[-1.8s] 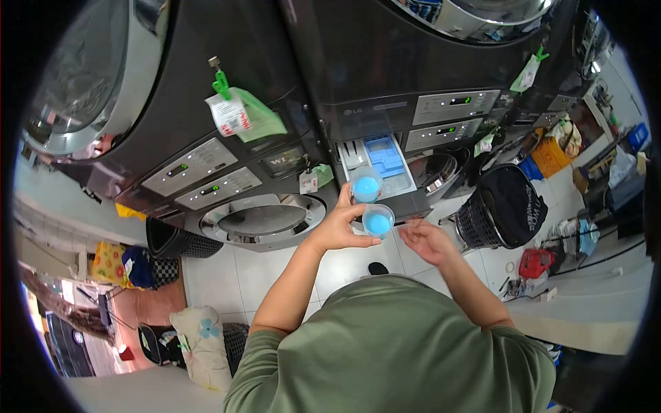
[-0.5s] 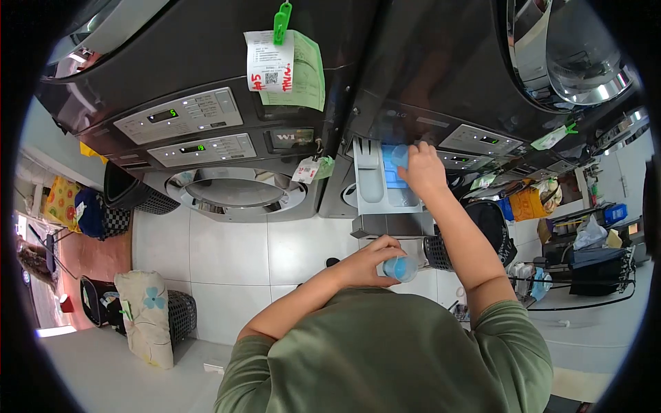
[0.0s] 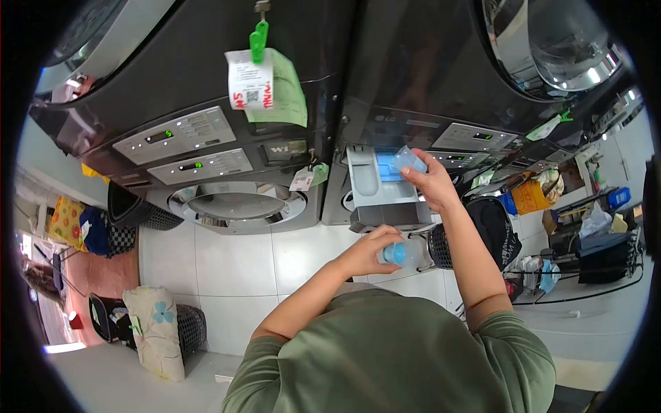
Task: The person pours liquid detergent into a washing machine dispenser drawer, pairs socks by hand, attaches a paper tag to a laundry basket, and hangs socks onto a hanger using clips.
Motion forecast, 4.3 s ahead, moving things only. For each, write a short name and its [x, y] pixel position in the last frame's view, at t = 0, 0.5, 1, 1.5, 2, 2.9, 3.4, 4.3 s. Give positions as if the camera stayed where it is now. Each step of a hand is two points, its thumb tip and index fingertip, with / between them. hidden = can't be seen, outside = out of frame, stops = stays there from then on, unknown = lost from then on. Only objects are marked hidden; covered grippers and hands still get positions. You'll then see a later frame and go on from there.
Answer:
clear plastic measuring cup: [409, 161] [431, 190] [406, 170] [403, 197] [402, 307] [531, 326] [558, 315] [593, 224]
clear plastic measuring cup: [397, 254] [397, 193] [386, 173] [369, 230] [337, 318] [541, 287] [567, 243] [599, 190]
left hand: [394, 268]/[402, 242] [394, 210]/[397, 184] [388, 189]/[389, 164] [372, 246]/[372, 216] [337, 325]/[336, 306] [529, 295]/[537, 280] [560, 249]/[563, 238] [595, 194]/[596, 188]
right hand: [406, 166]/[408, 155] [432, 205]/[433, 178] [402, 183]/[402, 158] [401, 214]/[400, 184] [393, 323]/[398, 296] [526, 330]/[532, 322] [555, 313]/[559, 313] [590, 223]/[592, 225]

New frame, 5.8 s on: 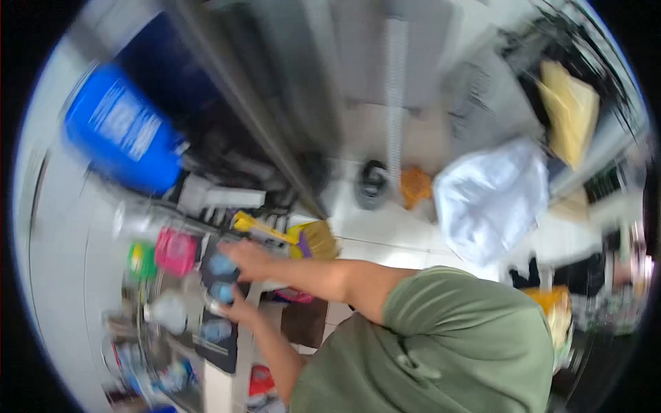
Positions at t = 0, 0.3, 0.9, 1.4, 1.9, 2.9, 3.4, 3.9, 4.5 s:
black laundry basket with clothes: [586, 279] [586, 279] [586, 279] [586, 279] [586, 279] [583, 280] [593, 274] [600, 265] [590, 268]
left hand: [233, 285]/[218, 296] [281, 293]/[258, 295] [461, 250]/[453, 237] [528, 201]/[523, 192] [565, 206]/[560, 199] [603, 275]/[599, 274] [609, 269]/[604, 269] [615, 256]/[611, 258] [610, 266]/[613, 265]
right hand: [240, 277]/[220, 243] [365, 290]/[354, 272] [517, 283]/[516, 275] [560, 267]/[561, 267] [561, 290]/[558, 295] [580, 290]/[578, 291] [597, 275]/[594, 276] [605, 270]/[601, 269] [588, 270]/[586, 274]

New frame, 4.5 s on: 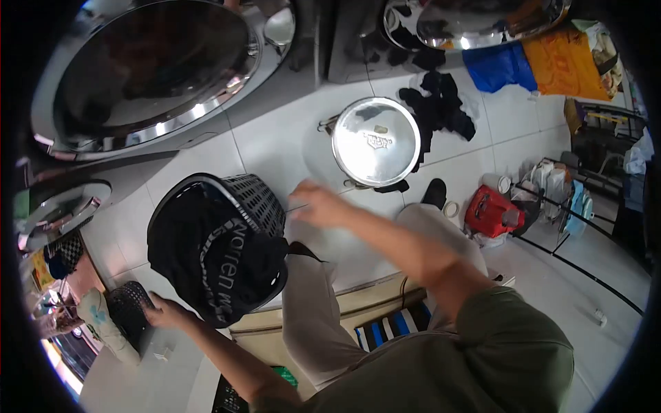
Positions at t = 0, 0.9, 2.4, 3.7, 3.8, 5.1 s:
round metal stool: [375, 141] [367, 195] hidden hidden hidden hidden
black sock: [393, 187] [437, 190] [463, 247] [452, 205] [437, 198] [356, 228]
black sock: hidden [416, 135] [416, 135] [416, 135] [416, 135] [367, 137]
left hand: [149, 291]/[138, 299] [375, 174]/[372, 145] [411, 277]/[410, 266] [426, 204]/[429, 186] [412, 197]/[394, 186] [341, 235]/[337, 227]
right hand: [295, 217]/[292, 198] [443, 180]/[440, 178] [553, 226]/[548, 213] [439, 160]/[429, 163] [417, 161]/[413, 155] [387, 142]/[390, 131]

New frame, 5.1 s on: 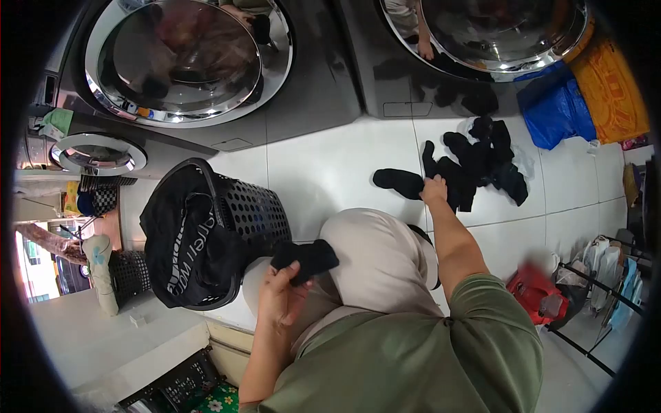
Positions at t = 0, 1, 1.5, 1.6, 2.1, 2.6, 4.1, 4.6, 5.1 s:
black sock: [306, 258] [345, 241] [152, 216] [161, 210] [195, 179] stops
black sock: [400, 183] [337, 257] [145, 234] [157, 220] [196, 182] stops
navy blue underwear: [509, 182] [509, 182] [509, 182] [509, 182] [509, 182] [509, 182] [451, 203] [188, 242] [199, 290]
left hand: [292, 263]/[293, 254] [262, 261]/[268, 266] [130, 276]/[133, 275] [156, 254]/[144, 250] [175, 252]/[167, 243] [162, 261]/[145, 258] [402, 288]/[403, 247] [117, 318]/[113, 315] [102, 305]/[112, 303]
right hand: [419, 190]/[425, 178] [332, 262]/[321, 260] [153, 311]/[137, 302] [160, 260]/[137, 250] [194, 241]/[185, 217] [491, 181]/[495, 178] [530, 300]/[529, 292] [142, 221]/[140, 214] [123, 319]/[98, 284]

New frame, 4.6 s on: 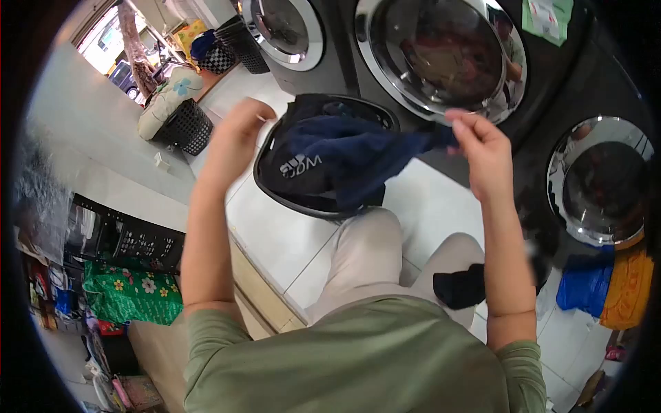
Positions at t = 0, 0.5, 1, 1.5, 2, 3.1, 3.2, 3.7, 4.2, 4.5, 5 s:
navy blue underwear: [356, 153] [368, 189] [378, 194] [452, 176] [418, 214] [280, 93] [270, 93] [307, 155] stops
black sock with teal logo: [460, 287] [460, 287] [460, 287] [460, 287] [460, 287] [460, 287] [460, 287] [460, 287] [470, 283] [472, 284] [468, 276]
left hand: [261, 126]/[268, 120] [355, 103]/[352, 114] [365, 146]/[361, 144] [390, 205]/[386, 172] [376, 190]/[388, 172] [185, 146]/[190, 133] [191, 141]/[198, 135] [295, 143]/[293, 127] [470, 270]/[478, 250] [456, 269]/[455, 262] [448, 256]/[446, 248]
right hand: [458, 123]/[449, 116] [370, 135]/[372, 92] [394, 185]/[399, 138] [440, 132]/[435, 126] [442, 199]/[428, 180] [368, 36]/[372, 32] [354, 69]/[351, 64] [428, 251]/[433, 224] [473, 282]/[480, 272] [500, 281]/[500, 284] [537, 302]/[539, 306]

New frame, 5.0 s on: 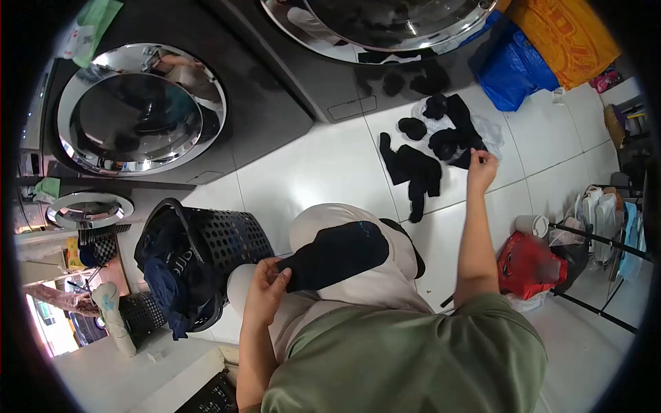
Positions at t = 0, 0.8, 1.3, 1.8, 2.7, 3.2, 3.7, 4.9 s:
black sock with teal logo: [336, 255] [332, 291] [320, 300] [311, 301] [318, 286] [327, 288] [289, 286] [295, 332]
black sock with teal logo: [450, 146] [360, 220] [341, 224] [328, 232] [355, 235] [335, 242] [419, 164] [330, 276]
left hand: [289, 271]/[284, 262] [290, 284]/[289, 271] [300, 293]/[293, 277] [283, 286]/[283, 279] [280, 285]/[283, 274] [253, 283]/[253, 262] [261, 280]/[266, 273] [269, 282]/[276, 284]
right hand: [474, 151]/[479, 152] [391, 221]/[381, 229] [316, 284]/[322, 285] [306, 306]/[306, 284] [413, 219]/[415, 219] [301, 310]/[301, 292] [392, 251]/[391, 219] [296, 330]/[304, 330]

